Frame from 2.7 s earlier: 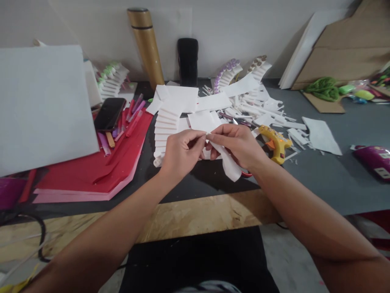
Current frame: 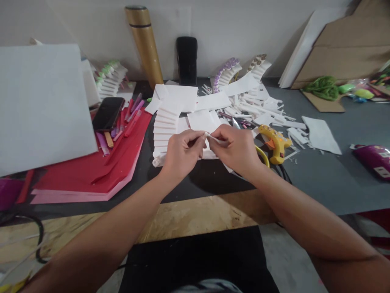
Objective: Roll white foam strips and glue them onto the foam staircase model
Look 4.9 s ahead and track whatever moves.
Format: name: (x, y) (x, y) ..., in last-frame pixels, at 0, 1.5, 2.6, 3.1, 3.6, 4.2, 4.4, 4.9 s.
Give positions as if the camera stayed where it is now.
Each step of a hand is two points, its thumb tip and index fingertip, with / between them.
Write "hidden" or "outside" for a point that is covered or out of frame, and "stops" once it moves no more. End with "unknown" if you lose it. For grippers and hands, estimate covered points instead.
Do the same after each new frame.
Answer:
white foam strip: (214, 140) (218, 161) (220, 149) (223, 157) (223, 161) (222, 154) (222, 154) (208, 136)
left hand: (207, 136)/(210, 143) (206, 138)/(211, 140) (203, 134)/(208, 134) (205, 136)/(209, 136) (206, 140)/(212, 130) (206, 136)/(211, 136) (206, 137)/(209, 135) (207, 139)/(211, 140)
right hand: (205, 139)/(213, 145) (205, 137)/(208, 151) (211, 127)/(203, 141) (204, 137)/(212, 151) (206, 134)/(209, 150) (202, 135)/(208, 148) (205, 136)/(210, 146) (206, 138)/(208, 147)

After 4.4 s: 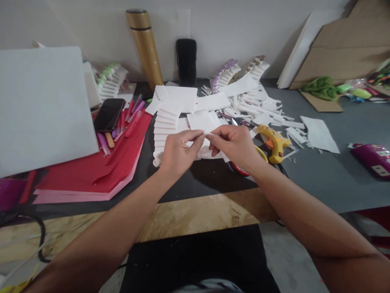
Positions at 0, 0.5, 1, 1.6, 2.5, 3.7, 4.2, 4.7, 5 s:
white foam strip: (222, 154) (208, 136) (219, 149) (220, 148) (208, 137) (214, 137) stops

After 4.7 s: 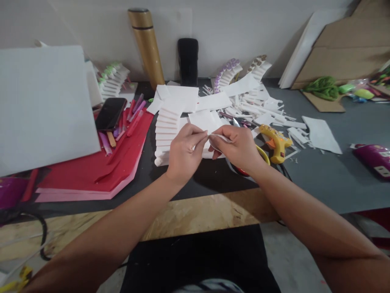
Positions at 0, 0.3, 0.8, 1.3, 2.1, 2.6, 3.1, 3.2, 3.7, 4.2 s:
left hand: (208, 136)/(213, 138) (210, 140)/(212, 138) (207, 137)/(211, 132) (207, 136)/(208, 133) (209, 137)/(210, 136) (209, 138)/(214, 139) (207, 137)/(210, 136) (208, 137)/(211, 135) (209, 136)/(218, 131) (209, 134)/(213, 134)
right hand: (209, 138)/(210, 145) (211, 140)/(211, 146) (214, 125)/(207, 139) (204, 138)/(204, 141) (211, 141)/(211, 149) (210, 138)/(211, 148) (207, 137)/(211, 141) (211, 138)/(212, 141) (208, 135)/(210, 140) (214, 122)/(212, 138)

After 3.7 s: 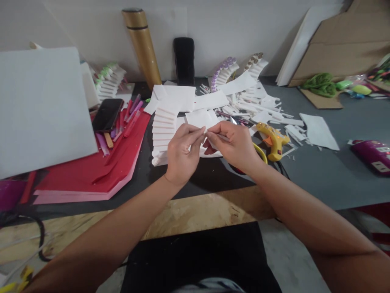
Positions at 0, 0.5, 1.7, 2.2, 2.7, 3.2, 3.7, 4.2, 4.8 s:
white foam strip: (207, 132) (216, 136) (206, 132) (208, 135) (204, 132) (210, 134) (205, 136) (206, 136) (210, 139)
left hand: (205, 135)/(213, 130) (205, 133)/(209, 133) (204, 134)/(209, 133) (208, 136)/(212, 134) (204, 134)/(208, 132) (208, 136)/(207, 134) (210, 141)/(205, 138) (205, 138)/(207, 135) (204, 137)/(207, 135)
right hand: (204, 134)/(206, 139) (209, 121)/(209, 137) (205, 134)/(209, 140) (204, 135)/(211, 141) (202, 134)/(209, 141) (209, 138)/(209, 145) (204, 140)/(208, 147) (206, 138)/(208, 145) (210, 119)/(208, 140)

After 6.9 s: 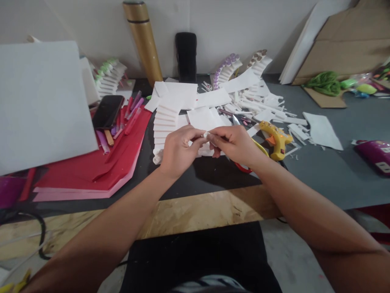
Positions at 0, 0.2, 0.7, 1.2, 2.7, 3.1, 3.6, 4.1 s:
right hand: (205, 136)/(211, 149) (206, 136)/(212, 149) (204, 133)/(212, 146) (209, 120)/(209, 140) (208, 135)/(210, 143) (212, 141)/(210, 148) (205, 136)/(205, 148) (202, 133)/(210, 144)

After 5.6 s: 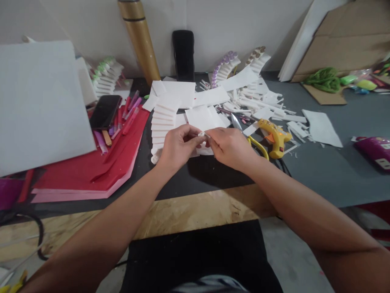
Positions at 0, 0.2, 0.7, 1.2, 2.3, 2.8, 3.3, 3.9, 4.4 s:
yellow hot glue gun: (276, 135) (276, 135) (276, 135) (276, 135) (276, 135) (276, 135) (276, 135) (274, 135) (302, 109)
left hand: (208, 137)/(203, 137) (207, 139)/(204, 136) (205, 136)/(206, 132) (204, 138)/(207, 135) (210, 138)/(209, 136) (208, 138)/(209, 135) (202, 131)/(200, 129) (203, 133)/(201, 129) (199, 130)/(198, 127)
right hand: (210, 140)/(207, 145) (211, 140)/(207, 145) (209, 123)/(210, 136) (202, 137)/(208, 140) (205, 139)/(206, 144) (201, 135)/(207, 141) (240, 111)/(250, 128) (270, 145)/(285, 157) (287, 129)/(282, 121)

